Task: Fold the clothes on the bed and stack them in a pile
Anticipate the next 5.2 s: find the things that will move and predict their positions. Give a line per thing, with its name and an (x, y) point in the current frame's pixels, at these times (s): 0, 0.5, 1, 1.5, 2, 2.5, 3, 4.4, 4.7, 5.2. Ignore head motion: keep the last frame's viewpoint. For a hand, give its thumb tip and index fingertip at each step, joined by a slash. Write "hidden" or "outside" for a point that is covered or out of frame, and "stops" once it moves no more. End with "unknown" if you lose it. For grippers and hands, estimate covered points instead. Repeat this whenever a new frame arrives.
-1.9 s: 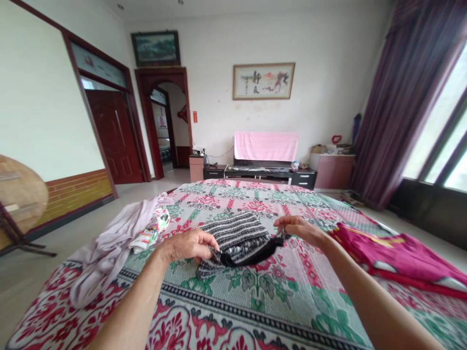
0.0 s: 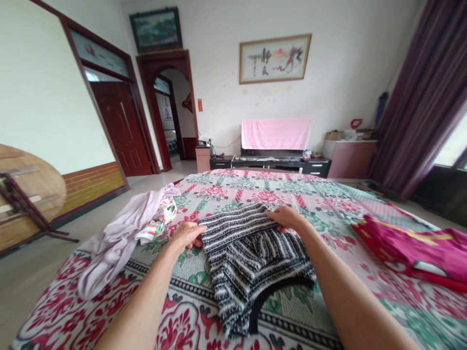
black and white striped sweater: (250, 259) (249, 258) (248, 258) (248, 260) (250, 259) (252, 256) (255, 255) (262, 242) (262, 250) (261, 250)
left hand: (207, 229)/(202, 235) (207, 223)/(202, 230) (205, 221)/(202, 228) (205, 217)/(201, 210) (225, 231)/(224, 222) (202, 266)/(226, 255) (214, 267)/(233, 266) (219, 238)/(223, 222) (222, 228)/(219, 232) (216, 226)/(214, 238)
right hand: (266, 215)/(273, 223) (266, 212)/(262, 201) (267, 212)/(262, 200) (262, 209)/(257, 203) (258, 211)/(252, 209) (304, 235)/(292, 223) (296, 244)/(284, 243) (304, 234)/(297, 234) (300, 227)/(298, 226) (290, 223)/(287, 224)

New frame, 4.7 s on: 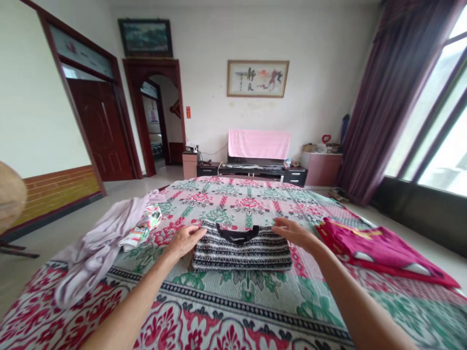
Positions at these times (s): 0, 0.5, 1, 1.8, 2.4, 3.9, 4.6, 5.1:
black and white striped sweater: (242, 250) (241, 250) (242, 252) (240, 250) (241, 250) (241, 241) (340, 224) (375, 231)
left hand: (206, 231)/(203, 236) (201, 230)/(199, 241) (204, 235)/(201, 235) (210, 238)/(203, 244) (204, 237)/(202, 241) (207, 234)/(202, 237) (305, 213)/(299, 216) (333, 221)/(333, 223)
right hand: (274, 229)/(272, 228) (266, 226)/(263, 227) (267, 229)/(269, 236) (271, 236)/(273, 239) (271, 237)/(275, 240) (274, 232)/(276, 236) (382, 217)/(381, 220) (419, 227)/(416, 228)

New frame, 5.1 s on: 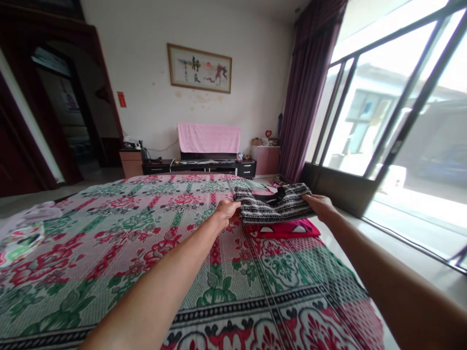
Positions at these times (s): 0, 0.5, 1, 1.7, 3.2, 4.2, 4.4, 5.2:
pale pink shirt: (26, 219) (26, 219) (26, 219) (26, 219) outside (112, 245) (110, 245) (108, 243)
left hand: (244, 204)/(242, 205) (252, 218)/(249, 207) (219, 230)/(223, 226) (88, 262)/(98, 259) outside/(0, 176) (72, 257)/(83, 238) (67, 256)/(78, 238) (40, 260)/(53, 247)
right hand: (301, 197)/(300, 198) (299, 206)/(305, 206) (246, 219)/(240, 214) (161, 243)/(158, 246) (167, 230)/(167, 228) (155, 234)/(155, 240) (145, 240)/(150, 245) (128, 256)/(128, 256)

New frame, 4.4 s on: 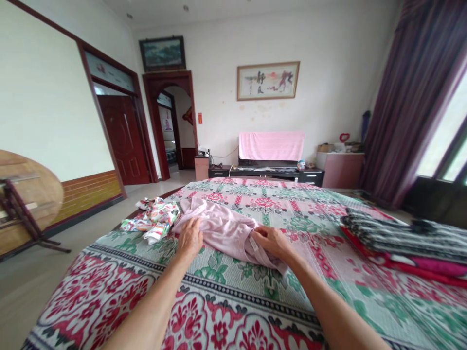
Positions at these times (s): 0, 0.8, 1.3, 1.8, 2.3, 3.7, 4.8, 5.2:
pale pink shirt: (226, 229) (224, 228) (225, 227) (220, 220) (228, 230) (236, 228) (248, 235) (249, 239)
left hand: (199, 230)/(203, 219) (186, 228)/(189, 221) (206, 220)/(214, 216) (248, 234)/(257, 231) (202, 233)/(199, 236) (169, 208)/(167, 209) (176, 208)/(174, 209) (177, 215)/(174, 211)
right hand: (254, 232)/(255, 238) (242, 243)/(239, 243) (244, 238)/(241, 222) (240, 240)/(237, 230) (242, 246)/(235, 243) (282, 222)/(274, 218) (277, 250)/(277, 254) (271, 239)/(274, 241)

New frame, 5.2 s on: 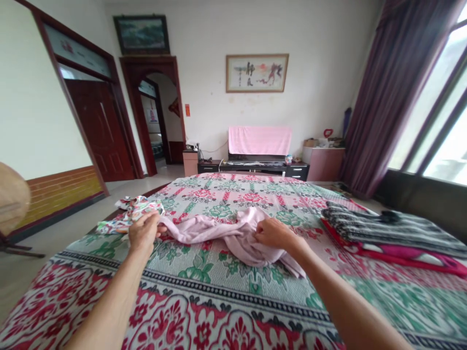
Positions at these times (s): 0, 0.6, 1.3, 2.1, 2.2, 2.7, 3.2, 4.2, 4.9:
pale pink shirt: (235, 235) (239, 238) (236, 242) (243, 234) (248, 233) (258, 249) (260, 249) (259, 249) (244, 203)
left hand: (159, 214)/(157, 210) (160, 228)/(162, 223) (159, 229)/(161, 224) (170, 228)/(172, 212) (171, 229)/(174, 210) (192, 234)/(189, 244) (188, 232)/(189, 231) (186, 229)/(186, 228) (177, 154)/(178, 155)
right hand: (256, 234)/(259, 236) (253, 234)/(254, 235) (255, 244)/(246, 237) (275, 208)/(265, 204) (284, 205)/(276, 201) (296, 239)/(293, 232) (297, 239)/(292, 231) (297, 242)/(291, 231) (300, 173)/(294, 172)

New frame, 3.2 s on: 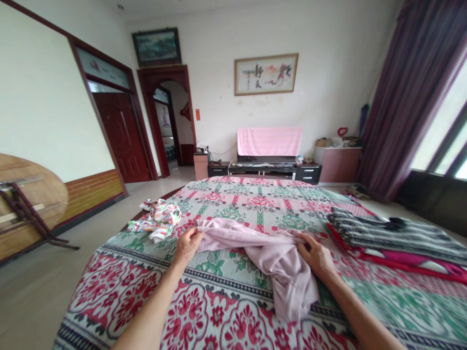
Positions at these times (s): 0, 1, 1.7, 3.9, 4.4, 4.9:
pale pink shirt: (266, 250) (265, 250) (251, 209) (224, 180) (240, 153) (257, 230)
left hand: (203, 232)/(203, 232) (201, 230)/(201, 229) (194, 167)/(194, 168) unknown
right hand: (300, 242)/(296, 235) (301, 245)/(296, 235) (303, 182)/(297, 180) (320, 123)/(315, 127) outside/(402, 0) (356, 111)/(355, 120)

